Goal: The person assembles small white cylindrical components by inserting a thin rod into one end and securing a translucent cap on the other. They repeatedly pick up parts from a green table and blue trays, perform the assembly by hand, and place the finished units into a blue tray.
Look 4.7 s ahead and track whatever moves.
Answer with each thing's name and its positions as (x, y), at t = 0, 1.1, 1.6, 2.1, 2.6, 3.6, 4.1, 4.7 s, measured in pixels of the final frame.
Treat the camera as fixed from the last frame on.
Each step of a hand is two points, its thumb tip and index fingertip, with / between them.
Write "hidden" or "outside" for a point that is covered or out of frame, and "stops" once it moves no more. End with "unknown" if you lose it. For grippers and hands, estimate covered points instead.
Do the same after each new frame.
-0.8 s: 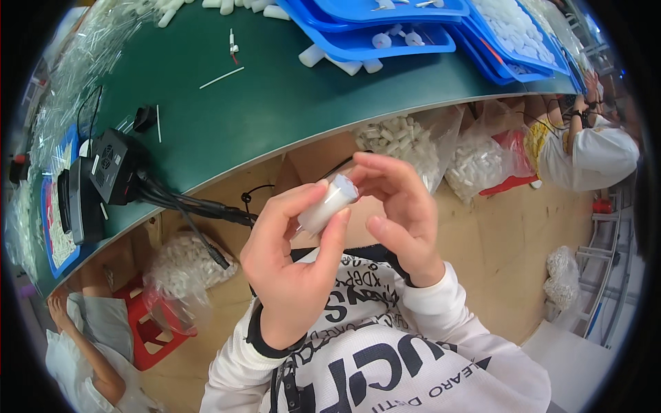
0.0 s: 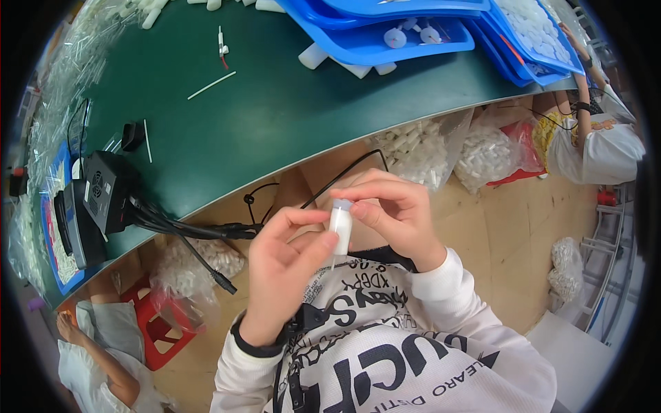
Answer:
white cylinder with cap and rod: (340, 227) (327, 203) (317, 197) (346, 214) (400, 171) hidden hidden hidden
white cylinder: hidden hidden hidden hidden hidden hidden (141, 27) (187, 44)
left hand: (336, 240)/(328, 210) (300, 194)/(321, 185) (321, 211)/(309, 183) (327, 233)/(294, 211) (306, 352)/(298, 277) (110, 72)/(100, 80) (141, 25)/(134, 23) (195, 71)/(121, 74)
right hand: (351, 211)/(338, 193) (321, 215)/(323, 207) (350, 208)/(332, 202) (369, 222)/(370, 189) (414, 175)/(414, 162) (465, 193)/(467, 186) outside unknown

